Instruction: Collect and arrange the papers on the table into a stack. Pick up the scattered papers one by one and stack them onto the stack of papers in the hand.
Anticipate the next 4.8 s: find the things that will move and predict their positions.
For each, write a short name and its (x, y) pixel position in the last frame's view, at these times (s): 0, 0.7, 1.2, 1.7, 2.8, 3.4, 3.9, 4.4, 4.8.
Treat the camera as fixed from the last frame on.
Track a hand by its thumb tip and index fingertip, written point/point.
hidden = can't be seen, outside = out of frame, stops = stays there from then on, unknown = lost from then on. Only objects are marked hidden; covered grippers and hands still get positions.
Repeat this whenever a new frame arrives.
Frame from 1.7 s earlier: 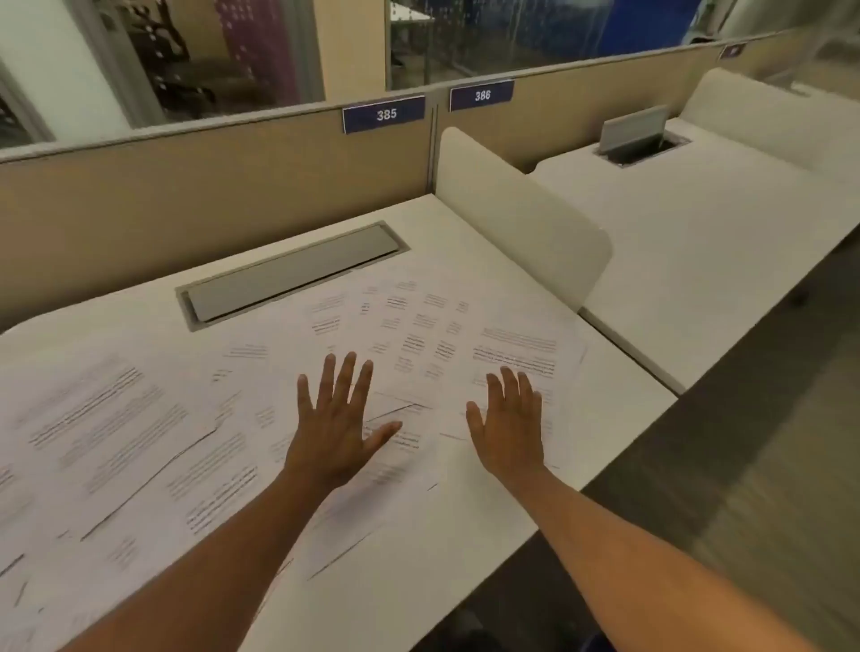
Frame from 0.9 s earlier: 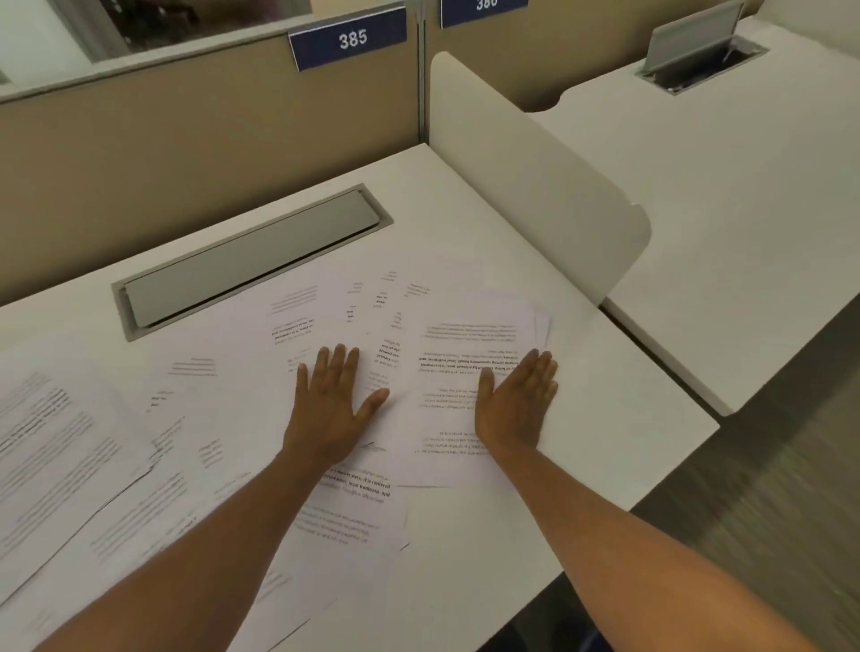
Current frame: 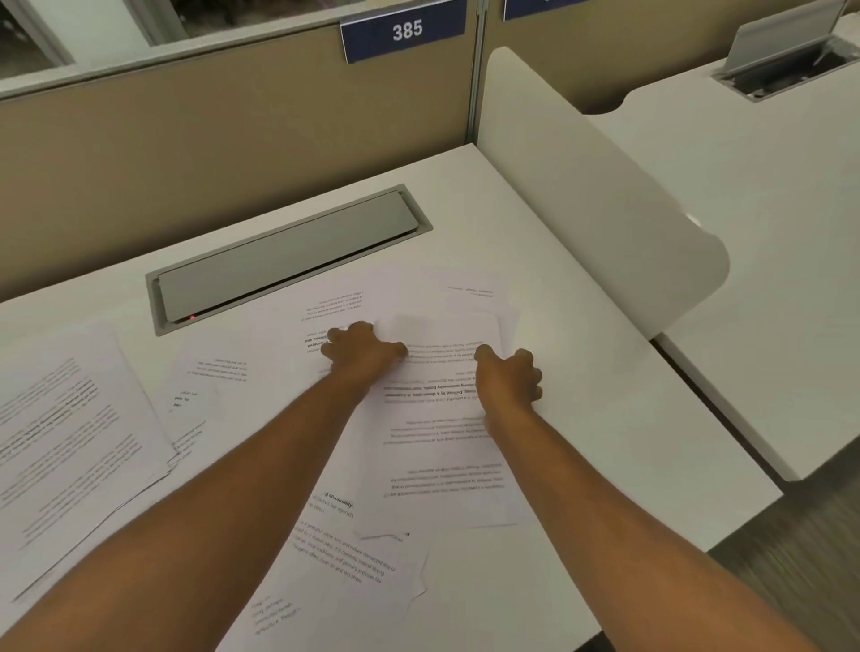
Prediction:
stack of printed papers: (437, 417) (437, 414) (402, 353) (361, 308) (411, 342) (427, 356) (386, 364) (231, 460) (160, 480)
left hand: (407, 349)/(370, 334) (403, 361)/(391, 325) (359, 309)/(356, 268) (277, 295)/(265, 261) (350, 332)/(333, 325) (396, 365)/(363, 351) (315, 369)/(297, 349) (210, 529)/(218, 483) (138, 543)/(146, 494)
right hand: (484, 347)/(511, 356) (460, 345)/(475, 340) (482, 279)/(460, 256) (417, 291)/(417, 268) (447, 324)/(455, 305) (454, 343)/(470, 328) (423, 336)/(409, 306) (263, 434)/(274, 394) (399, 370)/(462, 344)

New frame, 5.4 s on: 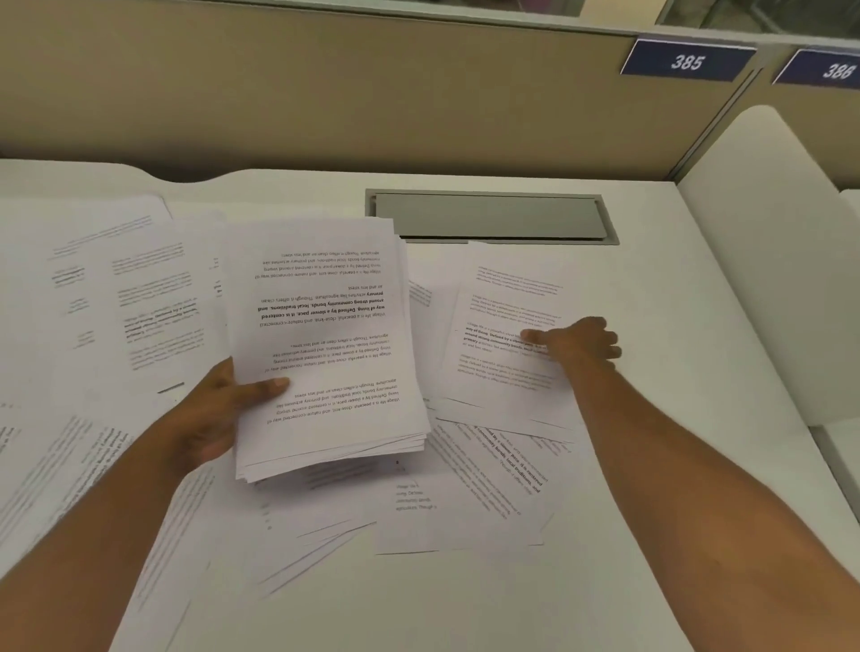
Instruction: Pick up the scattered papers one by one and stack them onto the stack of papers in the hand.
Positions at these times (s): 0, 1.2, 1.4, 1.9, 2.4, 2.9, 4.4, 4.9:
stack of printed papers: (327, 344) (319, 379) (326, 376) (318, 373) (313, 361) (302, 394) (240, 409) (234, 405)
printed paper sheets: (513, 343) (339, 343) (316, 357) hidden hidden hidden hidden hidden
printed paper sheets: hidden hidden (495, 332) (495, 332) (496, 348) (487, 387) (474, 468) (469, 442)
left hand: (286, 383)/(296, 349) (288, 391)/(297, 351) (281, 393)/(284, 350) (273, 378)/(278, 335) (274, 369)/(276, 326) (261, 404)/(266, 362) (187, 404)/(207, 365) (177, 404)/(201, 360)
right hand: (520, 335)/(586, 337) (411, 319)/(418, 293) (366, 339)/(406, 321) (440, 325)/(443, 333) (499, 404)/(546, 394) (501, 388)/(569, 365) (487, 482)/(564, 474) (499, 447)/(502, 421)

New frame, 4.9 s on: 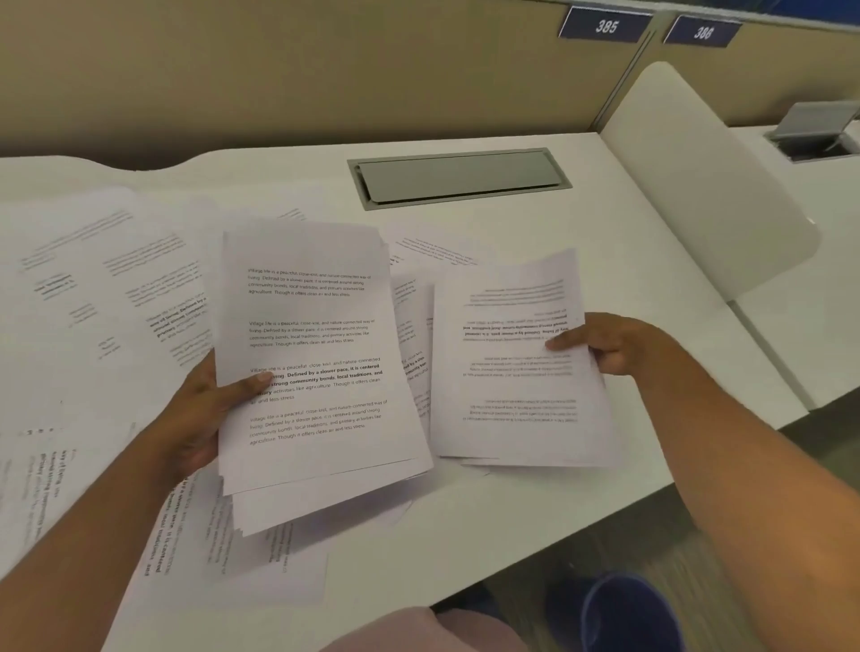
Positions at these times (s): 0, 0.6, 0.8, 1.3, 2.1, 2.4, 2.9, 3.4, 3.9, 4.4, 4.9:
stack of printed papers: (317, 370) (343, 375) (335, 379) (332, 377) (324, 374) (263, 387) (235, 385) (259, 377) (256, 374) (272, 359) (313, 356)
printed paper sheets: (517, 360) (489, 385) (488, 388) (526, 329) (332, 360) hidden hidden hidden hidden hidden hidden
printed paper sheets: hidden hidden hidden hidden hidden (433, 360) (424, 380) (427, 373) (438, 369) (536, 223) (324, 317)
left hand: (269, 377)/(270, 336) (298, 385)/(295, 346) (288, 391)/(284, 350) (295, 392)/(282, 352) (224, 338)/(274, 336) (206, 415)/(194, 368) (178, 417)/(173, 373) (202, 406)/(195, 363) (203, 403)/(196, 362) (222, 386)/(214, 345) (263, 368)/(263, 325)
right hand: (551, 354)/(539, 337) (503, 361)/(549, 348) (497, 370)/(545, 350) (560, 299)/(542, 275) (359, 320)/(379, 291) (313, 324)/(328, 308) (421, 361)/(486, 331) (431, 355)/(486, 326) (472, 355)/(466, 328) (603, 237)/(596, 198) (396, 316)/(398, 276)

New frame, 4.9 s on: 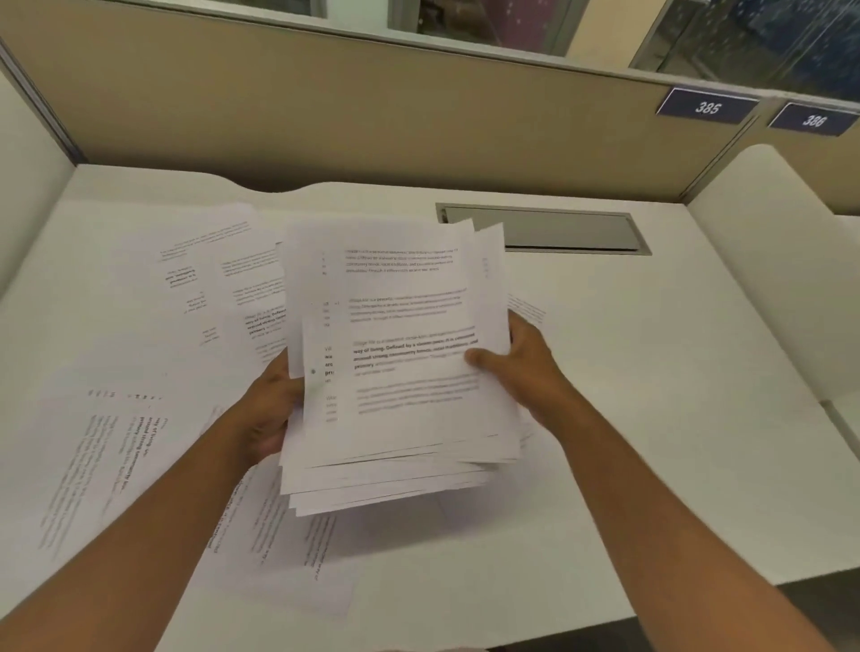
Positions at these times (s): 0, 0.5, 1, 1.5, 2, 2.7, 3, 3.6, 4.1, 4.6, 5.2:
stack of printed papers: (383, 376) (387, 373) (370, 384) (343, 372) (340, 380) (364, 379) (381, 372) (323, 403) (263, 393) (257, 381) (264, 387)
printed paper sheets: (403, 343) (388, 361) hidden hidden hidden hidden hidden hidden hidden hidden hidden
printed paper sheets: hidden hidden hidden (486, 416) (503, 413) (426, 332) (403, 346) (327, 396) hidden hidden hidden
printed paper sheets: hidden hidden hidden hidden hidden hidden hidden (414, 293) (383, 296) (385, 288) (337, 241)
left hand: (338, 379)/(346, 340) (298, 338)/(337, 337) (333, 398)/(333, 360) (304, 389)/(305, 352) (298, 394)/(302, 356) (332, 387)/(331, 356) (320, 384)/(324, 357) (274, 424)/(261, 395) (210, 421)/(203, 394) (207, 403)/(198, 381) (215, 400)/(200, 390)
right hand: (465, 353)/(472, 316) (422, 364)/(435, 331) (396, 379)/(418, 341) (478, 419)/(539, 396) (527, 396)/(521, 375) (486, 342)/(486, 324) (446, 350)/(449, 325) (366, 397)/(362, 329) (413, 324)/(458, 295) (416, 309)/(441, 282) (420, 269)/(412, 251)

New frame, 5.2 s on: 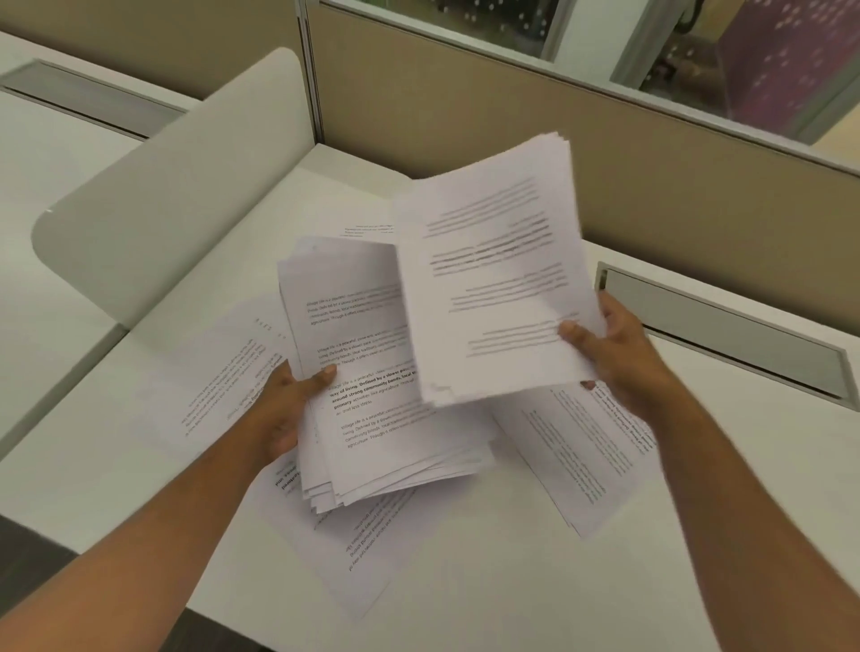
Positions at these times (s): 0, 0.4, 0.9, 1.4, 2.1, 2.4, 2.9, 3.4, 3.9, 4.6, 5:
stack of printed papers: (376, 374) (400, 378) (449, 398) (395, 401) (400, 430) (414, 425) (423, 432) (372, 427) (263, 377) (276, 354) (272, 350)
printed paper sheets: (494, 272) (421, 371) (457, 391) hidden hidden hidden hidden hidden hidden hidden hidden
printed paper sheets: (585, 444) (585, 444) (585, 444) (610, 436) (606, 439) (618, 438) (605, 447) (373, 453) hidden hidden hidden
printed paper sheets: hidden hidden hidden (456, 291) (456, 291) (456, 291) (456, 291) (456, 291) (419, 304) stops
left hand: (337, 368)/(328, 353) (358, 388)/(363, 381) (387, 366)/(398, 354) (352, 415)/(352, 375) (359, 443)/(365, 407) (380, 437)/(381, 401) (415, 431)/(397, 396) (278, 396)/(315, 394) (219, 396)/(224, 364) (236, 364)/(246, 343) (230, 363)/(250, 344)
right hand: (563, 326)/(563, 305) (483, 412)/(496, 383) (492, 375)/(501, 353) (587, 415)/(682, 414) (604, 405)/(652, 383) (614, 397)/(623, 378) (537, 360)/(544, 320) (394, 381)/(399, 355) (418, 304)/(456, 305) (426, 314)/(484, 301) (424, 314)/(469, 307)

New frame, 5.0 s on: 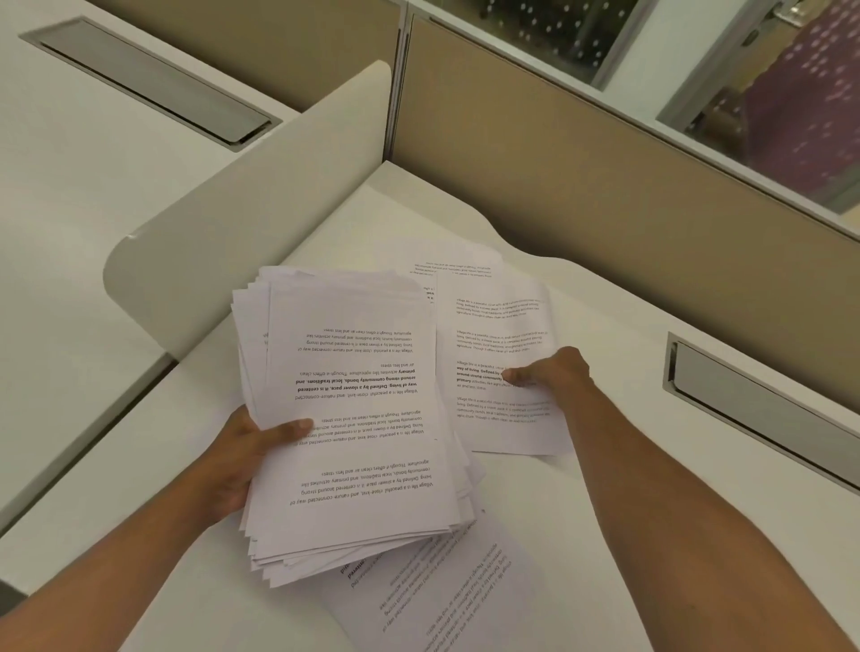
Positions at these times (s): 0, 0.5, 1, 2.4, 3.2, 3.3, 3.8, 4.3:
stack of printed papers: (355, 417) (356, 409) (388, 399) (352, 404) (348, 409) (350, 411) (352, 422) (368, 448)
printed paper sheets: (500, 363) (542, 355) (454, 373) hidden hidden hidden hidden hidden
printed paper sheets: hidden (447, 330) hidden (489, 365) (468, 354) (470, 353) (478, 337) (601, 318)
left hand: (317, 438)/(323, 401) (312, 420)/(317, 389) (353, 398)/(358, 372) (310, 414)/(313, 378) (306, 421)/(308, 382) (306, 423)/(308, 383) (314, 436)/(309, 397) (327, 470)/(328, 437)
right hand: (500, 376)/(543, 370) (579, 364)/(572, 333) (503, 372)/(506, 342) (495, 369)/(534, 362) (466, 346)/(517, 328) (465, 345)/(516, 333) (497, 343)/(512, 327) (642, 339)/(633, 318)

